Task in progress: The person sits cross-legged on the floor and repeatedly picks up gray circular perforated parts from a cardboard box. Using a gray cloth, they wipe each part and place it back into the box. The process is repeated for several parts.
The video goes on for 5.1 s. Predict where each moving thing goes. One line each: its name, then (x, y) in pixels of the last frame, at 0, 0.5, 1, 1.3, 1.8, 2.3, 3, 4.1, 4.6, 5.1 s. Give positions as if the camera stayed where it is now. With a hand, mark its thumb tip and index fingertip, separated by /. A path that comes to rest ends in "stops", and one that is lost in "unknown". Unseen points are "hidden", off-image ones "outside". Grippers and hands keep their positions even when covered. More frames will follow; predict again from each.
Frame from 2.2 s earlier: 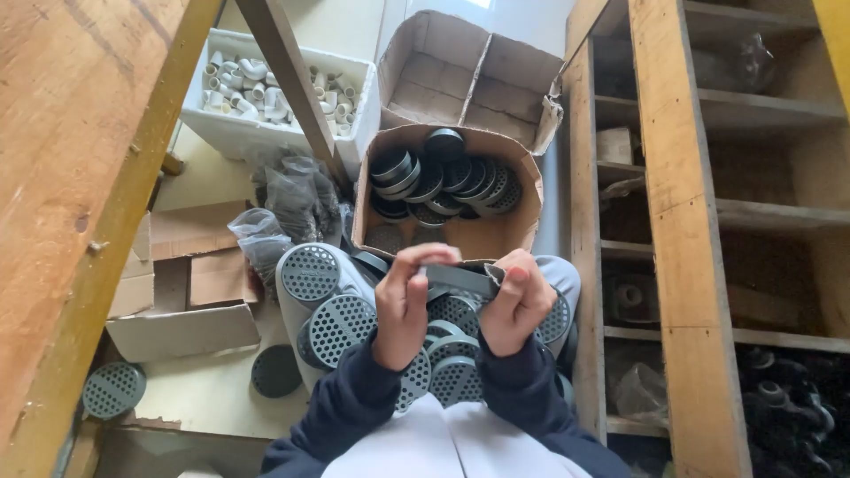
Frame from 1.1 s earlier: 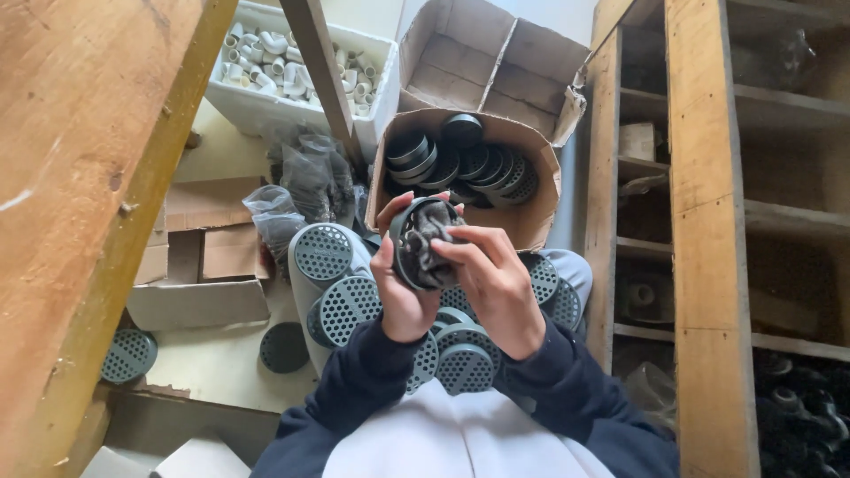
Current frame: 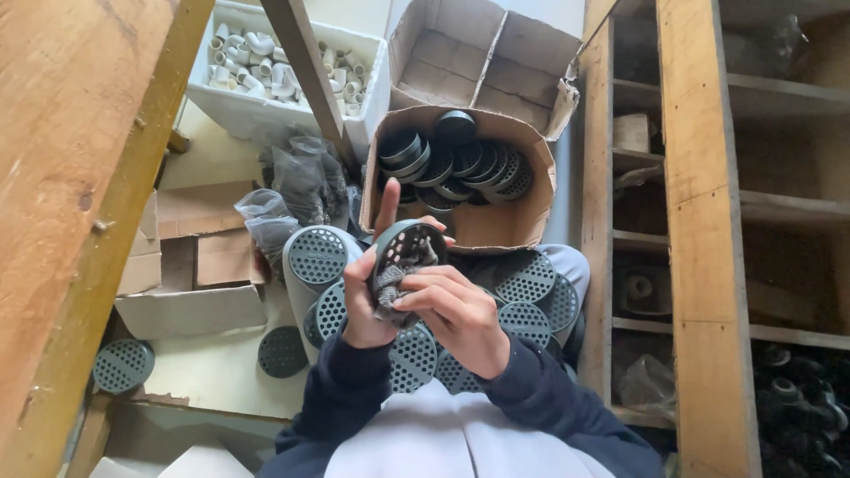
gray cloth: (396, 288) (410, 288) (484, 291) (525, 235) (461, 204) (455, 215) (430, 245) (473, 289) (503, 319) (477, 241)
gray round perforated part: (408, 266) (438, 263) (441, 269) (425, 238) (440, 234) (447, 246) (456, 234) (453, 310) (436, 315) hidden
left hand: (363, 260)/(388, 190) (391, 264)/(422, 197) (403, 234)/(437, 219) (406, 235)/(414, 231) (405, 249)/(434, 240) (421, 262)/(451, 286) (392, 256)/(455, 245) (455, 282)/(456, 276) (459, 315)/(461, 291) (437, 216)/(431, 219)
right hand: (409, 288)/(398, 296) (422, 276)/(413, 273) (469, 301)/(476, 280) (507, 241)/(529, 221) (456, 242)/(447, 214) (441, 260)/(423, 241) (410, 305)/(398, 290) (480, 259)/(471, 260) (510, 278)/(507, 307) (461, 223)/(463, 224)

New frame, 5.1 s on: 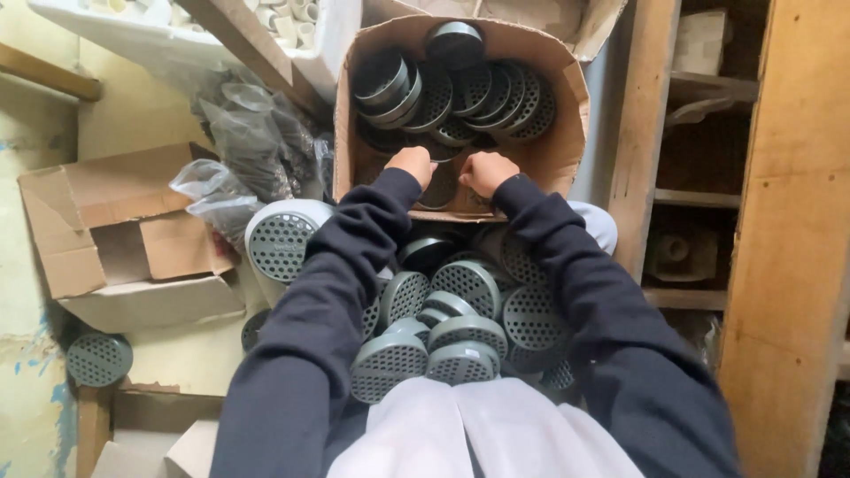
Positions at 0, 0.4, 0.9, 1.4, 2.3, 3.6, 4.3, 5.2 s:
gray cloth: (481, 199) (464, 218) (476, 215) (507, 204) (437, 353) (415, 378) (437, 324) (447, 357)
gray round perforated part: (437, 186) (438, 194) (441, 203) (460, 208) outside outside outside outside
left hand: (431, 165)/(425, 168) (425, 187)/(422, 194) (442, 182)/(428, 181) (467, 167)/(446, 140) (414, 324)/(439, 326) (402, 384)/(360, 355) (357, 388)/(409, 339) (352, 386)/(401, 293)
right hand: (461, 179)/(463, 177) (452, 197)/(465, 199) (453, 194)/(472, 195) (483, 180)/(500, 184) (435, 400)/(424, 382) (440, 416)/(420, 335) (462, 328)/(426, 311) (419, 384)/(392, 391)

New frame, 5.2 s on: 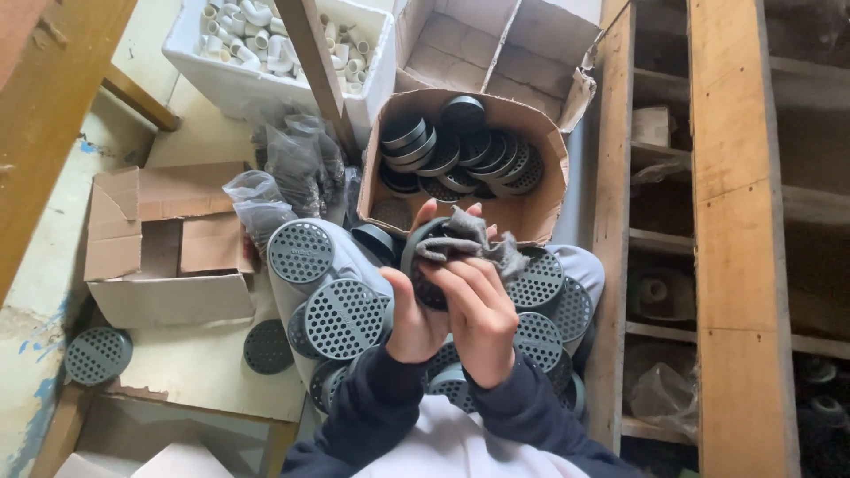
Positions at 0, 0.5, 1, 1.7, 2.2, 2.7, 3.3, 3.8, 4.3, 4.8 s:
gray cloth: (470, 243) (451, 228) (455, 234) (448, 241) (454, 276) (517, 258) (445, 226) (428, 313) (412, 302) (523, 178)
gray round perforated part: (432, 264) (424, 257) (426, 272) (424, 265) (423, 275) (456, 260) (431, 261) (386, 303) (334, 322) (344, 314)
left hand: (386, 277)/(432, 213) (387, 254)/(419, 205) (379, 269)/(420, 220) (384, 259)/(414, 214) (379, 253)/(416, 219) (435, 260)/(437, 255) (399, 283)/(416, 257) (345, 293)/(362, 280) (312, 299)/(310, 282) (424, 168)/(427, 160)
right hand: (445, 270)/(423, 272) (440, 266)/(424, 261) (459, 274)/(443, 260) (449, 283)/(446, 246) (443, 323)/(426, 317) (539, 241)/(547, 229) (454, 260)/(455, 205) (403, 310)/(417, 282) (393, 299)/(408, 299) (498, 153)/(492, 154)

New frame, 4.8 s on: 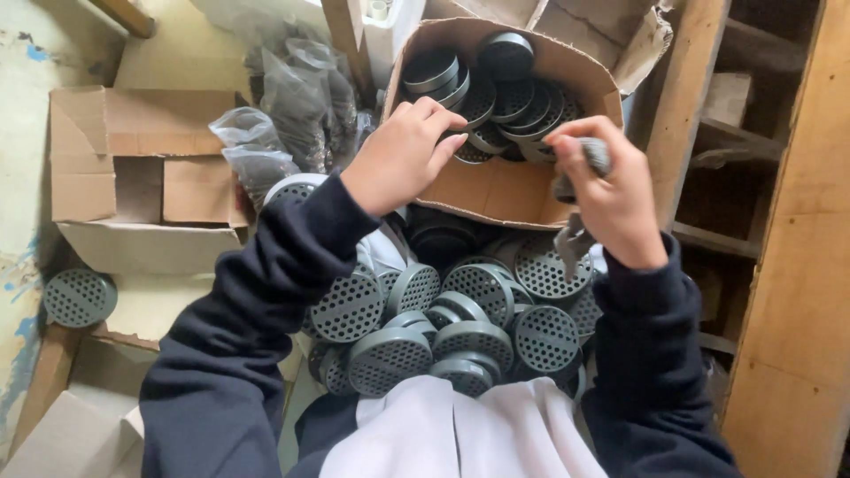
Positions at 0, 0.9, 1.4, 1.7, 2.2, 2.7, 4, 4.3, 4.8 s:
gray cloth: (580, 179) (442, 207) (518, 155) (579, 208) (464, 276) (507, 241) (478, 320) (474, 260) (434, 283)
gray round perforated part: (409, 185) (417, 191) (478, 151) (498, 248) (459, 315) (483, 312) (470, 241) (456, 250) (436, 246)
left hand: (456, 142)/(459, 130) (427, 175)/(418, 176) (492, 171)/(499, 105) (451, 213)/(522, 175) (414, 332)/(498, 236) (464, 341)/(484, 309) (417, 266)/(421, 294) (420, 290)/(449, 297) (371, 261)/(413, 290)
right hand: (554, 143)/(545, 141) (431, 191)/(445, 197) (510, 132)/(507, 149) (591, 239)/(595, 177) (486, 323)/(461, 289) (536, 277)/(508, 243) (523, 342)/(512, 345) (470, 341)/(475, 248) (400, 365)/(393, 290)

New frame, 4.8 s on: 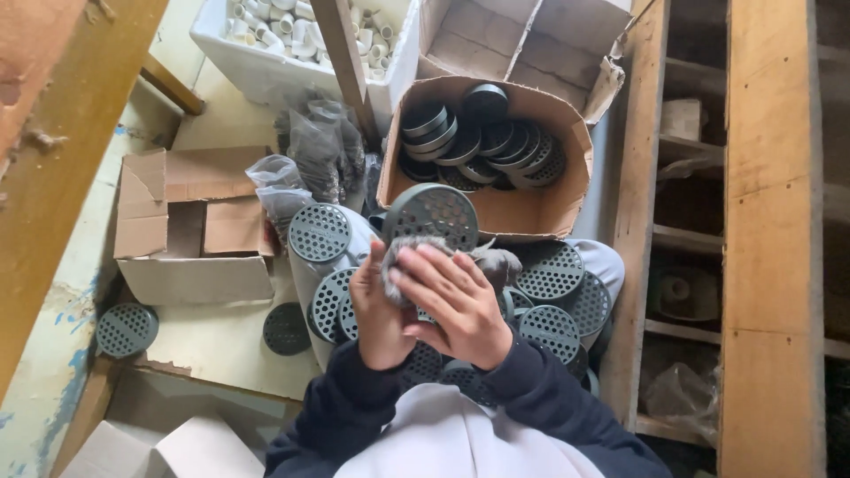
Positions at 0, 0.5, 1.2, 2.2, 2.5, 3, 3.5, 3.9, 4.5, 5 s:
gray cloth: (432, 262) (484, 244) (424, 268) (441, 259) (461, 279) (418, 303) (406, 294) (458, 291) (510, 165) (494, 134)
gray round perforated part: (430, 227) (462, 251) (415, 272) (421, 274) (396, 277) (364, 276) (379, 348) (384, 343) hidden hidden
left hand: (380, 250)/(416, 273) (394, 288)/(428, 255) (370, 257)/(405, 206) (386, 256)/(416, 207) (362, 254)/(400, 217) (350, 285)/(344, 271) (374, 349)/(351, 335) (379, 300)/(378, 288) (481, 149)/(475, 132) (476, 105)/(471, 116)
right hand: (407, 333)/(399, 271) (470, 289)/(474, 241) (416, 305)/(410, 264) (420, 303)/(407, 254) (397, 337)/(388, 314) (409, 278)/(410, 268) (407, 329)/(415, 329) (476, 293)/(465, 256) (528, 128)/(514, 102) (500, 123)/(496, 105)

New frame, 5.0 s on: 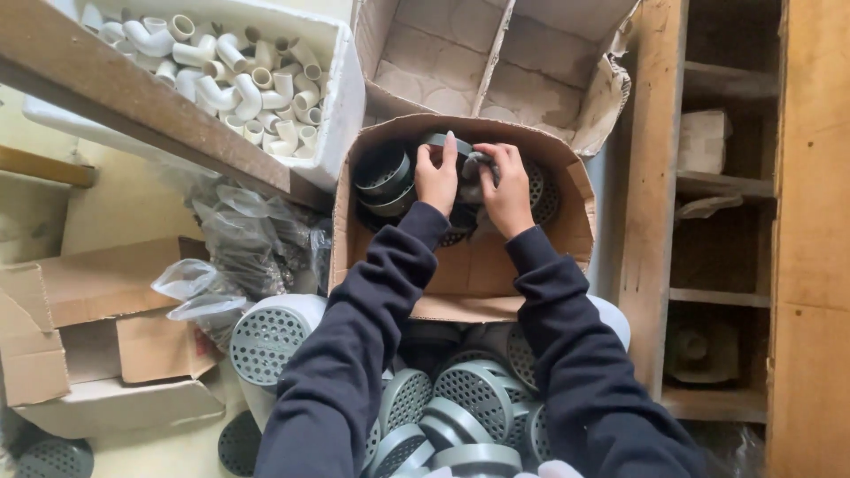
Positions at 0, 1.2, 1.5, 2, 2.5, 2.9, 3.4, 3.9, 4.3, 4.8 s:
gray cloth: (475, 179) outside outside outside outside outside (446, 466) outside outside outside
gray round perforated part: (449, 149) outside outside outside outside outside outside (400, 473) outside outside
left hand: (451, 138)/(445, 146) outside outside outside outside outside outside outside/(344, 429) outside/(382, 460) outside
right hand: (482, 164)/(476, 144) outside outside outside (448, 471)/(472, 424) outside (466, 431)/(464, 408) (427, 477)/(428, 477) outside outside

